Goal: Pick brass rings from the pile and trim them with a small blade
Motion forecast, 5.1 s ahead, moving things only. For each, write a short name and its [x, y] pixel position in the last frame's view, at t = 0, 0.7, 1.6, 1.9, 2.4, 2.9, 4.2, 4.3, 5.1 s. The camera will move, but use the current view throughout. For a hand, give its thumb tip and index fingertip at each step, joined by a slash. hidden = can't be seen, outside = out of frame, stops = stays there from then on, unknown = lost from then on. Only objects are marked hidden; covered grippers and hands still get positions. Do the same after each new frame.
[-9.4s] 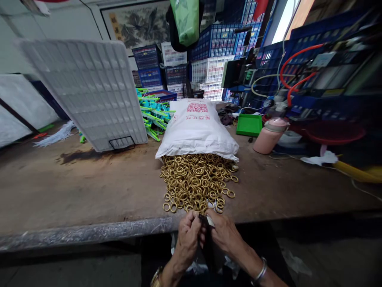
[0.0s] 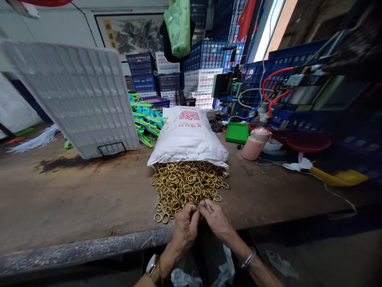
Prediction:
small blade with white handle: [208, 207] [206, 212] [209, 207] [208, 211] [210, 211] [206, 211] [203, 222] [203, 222] [208, 215]
handful of brass rings: [198, 213] [198, 218] [194, 226] [191, 227] [192, 223] [187, 234] stops
left hand: [199, 211]/[201, 217] [200, 209]/[199, 216] [196, 210]/[197, 217] [193, 209]/[193, 217] [192, 212]/[189, 217] [193, 215]/[192, 221] [193, 218]/[194, 224] [194, 218]/[194, 224] [195, 217]/[196, 220]
right hand: [199, 205]/[203, 214] [207, 214]/[203, 217] [201, 207]/[202, 223] [198, 210]/[201, 218] [199, 210]/[202, 217] [196, 208]/[201, 217] [209, 226]/[199, 223] [210, 227]/[199, 222] [198, 213]/[200, 223]

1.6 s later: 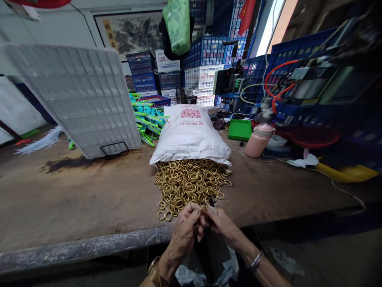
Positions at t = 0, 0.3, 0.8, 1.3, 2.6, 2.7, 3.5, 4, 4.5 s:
small blade with white handle: [212, 205] [211, 209] [213, 208] [209, 209] [206, 219] [206, 219] [211, 212] [205, 219] [210, 211]
handful of brass rings: [197, 223] [195, 224] [196, 221] [191, 232] [190, 231] [190, 231] [191, 232] [193, 227] [193, 231]
left hand: [199, 207]/[201, 215] [196, 206]/[196, 215] [195, 210]/[193, 214] [197, 213]/[195, 218] [197, 216]/[197, 221] [197, 216]/[197, 222] [198, 215]/[199, 218] [193, 210]/[198, 215] [197, 215]/[197, 220]
right hand: [204, 205]/[206, 221] [201, 207]/[204, 216] [202, 207]/[205, 214] [199, 206]/[205, 214] [212, 224]/[203, 220] [213, 225]/[203, 219] [201, 211]/[203, 220] [199, 217]/[201, 224] [199, 208]/[200, 214]

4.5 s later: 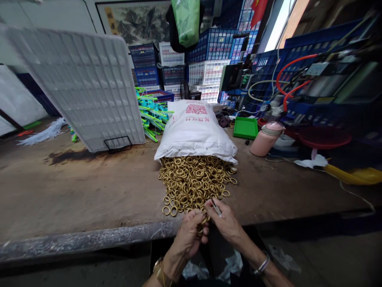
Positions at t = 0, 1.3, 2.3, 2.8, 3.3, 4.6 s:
small blade with white handle: [217, 208] [209, 217] [208, 215] [222, 207] [222, 204] [211, 220]
handful of brass rings: hidden hidden hidden hidden [210, 205] [168, 205]
left hand: [204, 211]/[204, 216] [204, 214]/[199, 215] [209, 245]/[208, 248] [209, 213]/[205, 210] [214, 203]/[213, 211] [171, 195]/[171, 199]
right hand: [205, 204]/[206, 210] [219, 220]/[209, 216] [215, 218]/[207, 213] [215, 204]/[215, 207] [214, 200]/[214, 207] [216, 222]/[207, 218]

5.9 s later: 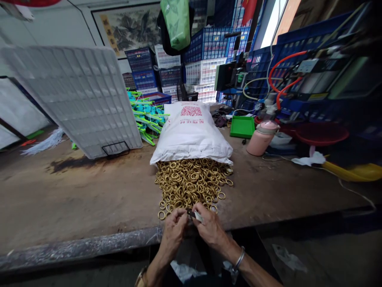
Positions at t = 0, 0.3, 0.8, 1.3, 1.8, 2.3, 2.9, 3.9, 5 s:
small blade with white handle: [196, 215] [201, 209] [202, 210] [196, 218] [196, 219] [197, 217] [197, 224] [224, 195] [207, 217]
handful of brass rings: [186, 215] [189, 215] [189, 219] [187, 220] [186, 221] [189, 223] [190, 224] [189, 250] [195, 221]
left hand: [188, 212]/[188, 215] [191, 213]/[191, 222] [189, 213]/[191, 221] [188, 212]/[188, 218] [189, 214]/[187, 223] [190, 219]/[188, 230] [191, 223]/[190, 233] [194, 230]/[195, 233] [197, 219]/[199, 231]
right hand: [196, 216]/[193, 215] [193, 208]/[195, 217] [193, 207]/[196, 216] [204, 225]/[196, 222] [205, 228]/[195, 222] [206, 228]/[197, 222] [204, 233]/[196, 230] [225, 197]/[226, 196] [198, 213]/[203, 222]

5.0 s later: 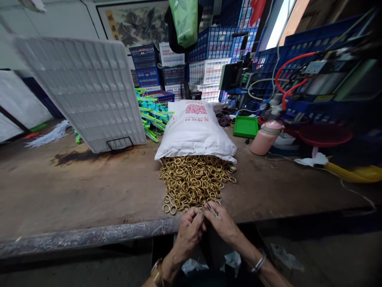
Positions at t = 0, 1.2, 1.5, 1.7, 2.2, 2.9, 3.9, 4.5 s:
small blade with white handle: [213, 210] [210, 179] [201, 171] [200, 171] [207, 177] [203, 192] [196, 201] [198, 201]
handful of brass rings: [201, 214] [192, 232] [187, 229] [185, 223] [189, 197] [191, 199] stops
left hand: [203, 211]/[205, 223] [196, 212]/[200, 220] [193, 211]/[194, 211] [188, 207]/[190, 213] [190, 188]/[190, 190] [192, 194]/[192, 201] [191, 196]/[190, 204] [191, 197]/[189, 206]
right hand: [203, 207]/[208, 215] [210, 180]/[207, 179] [201, 173]/[199, 171] [201, 173]/[199, 173] [201, 174]/[198, 177] [194, 190]/[199, 198] [204, 206]/[197, 204] [202, 206]/[197, 206]

